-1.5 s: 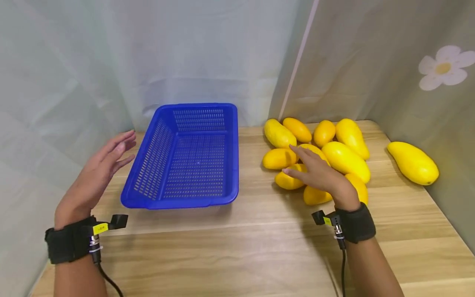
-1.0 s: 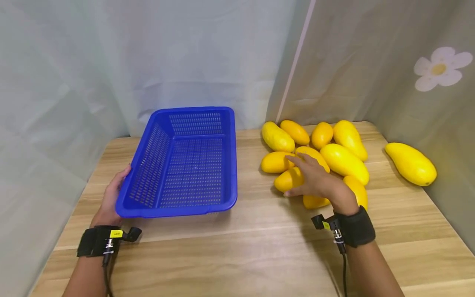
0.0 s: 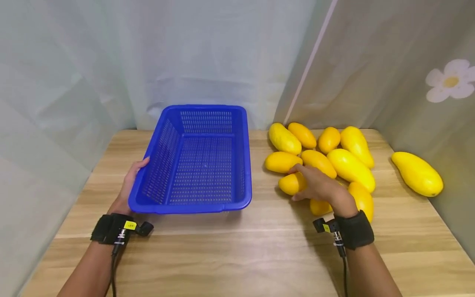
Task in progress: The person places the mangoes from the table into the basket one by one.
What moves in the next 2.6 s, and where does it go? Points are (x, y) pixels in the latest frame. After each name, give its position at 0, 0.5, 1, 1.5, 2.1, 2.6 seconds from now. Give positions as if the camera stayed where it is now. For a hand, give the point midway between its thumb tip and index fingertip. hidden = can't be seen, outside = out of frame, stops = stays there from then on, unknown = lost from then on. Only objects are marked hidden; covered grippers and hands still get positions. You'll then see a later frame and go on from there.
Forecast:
small orange-yellow mango: (295, 182) (295, 183) (293, 181) (292, 172) (280, 165) (259, 155)
right hand: (283, 186) (284, 187) (282, 184) (283, 174) (269, 165) (248, 155)

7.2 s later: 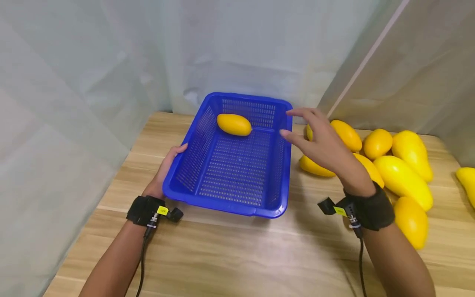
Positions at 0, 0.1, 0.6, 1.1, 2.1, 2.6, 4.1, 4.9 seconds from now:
small orange-yellow mango: (318, 166) (318, 166) (318, 166) (318, 166) (320, 164) (319, 167) (327, 159) (329, 158)

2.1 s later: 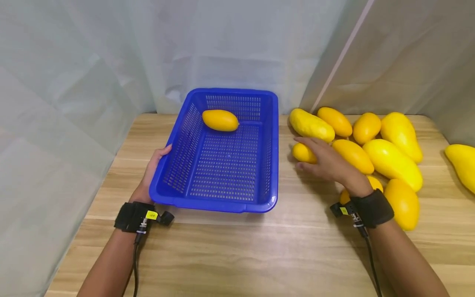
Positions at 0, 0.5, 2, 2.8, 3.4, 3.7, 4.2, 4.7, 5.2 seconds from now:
small orange-yellow mango: (310, 153) (309, 157) (316, 148) (318, 147) (321, 145) (322, 143) (322, 142) (322, 140) (320, 135)
right hand: (289, 152) (295, 157) (309, 148) (309, 148) (313, 145) (313, 144) (313, 142) (313, 140) (309, 136)

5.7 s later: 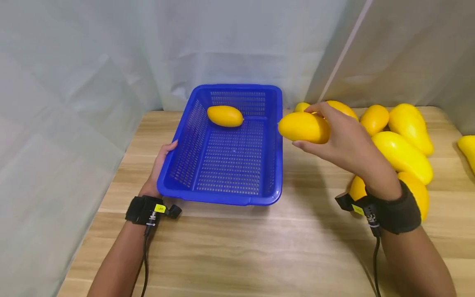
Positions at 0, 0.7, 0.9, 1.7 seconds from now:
small orange-yellow mango: (304, 128) (287, 133) (284, 134) (265, 122)
right hand: (293, 128) (275, 135) (273, 134) (257, 122)

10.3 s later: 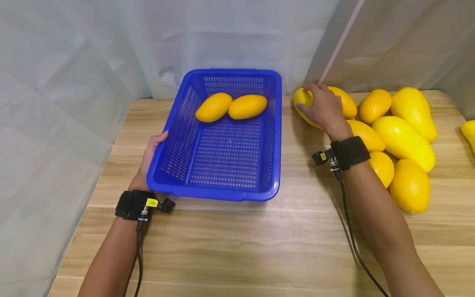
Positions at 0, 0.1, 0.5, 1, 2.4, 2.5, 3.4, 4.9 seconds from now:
greenish-yellow long mango: (311, 108) (311, 108) (309, 110) (305, 109) (305, 102) (305, 101) (304, 94) (282, 93)
right hand: (293, 95) (293, 95) (293, 95) (289, 95) (288, 88) (289, 87) (290, 80) (267, 85)

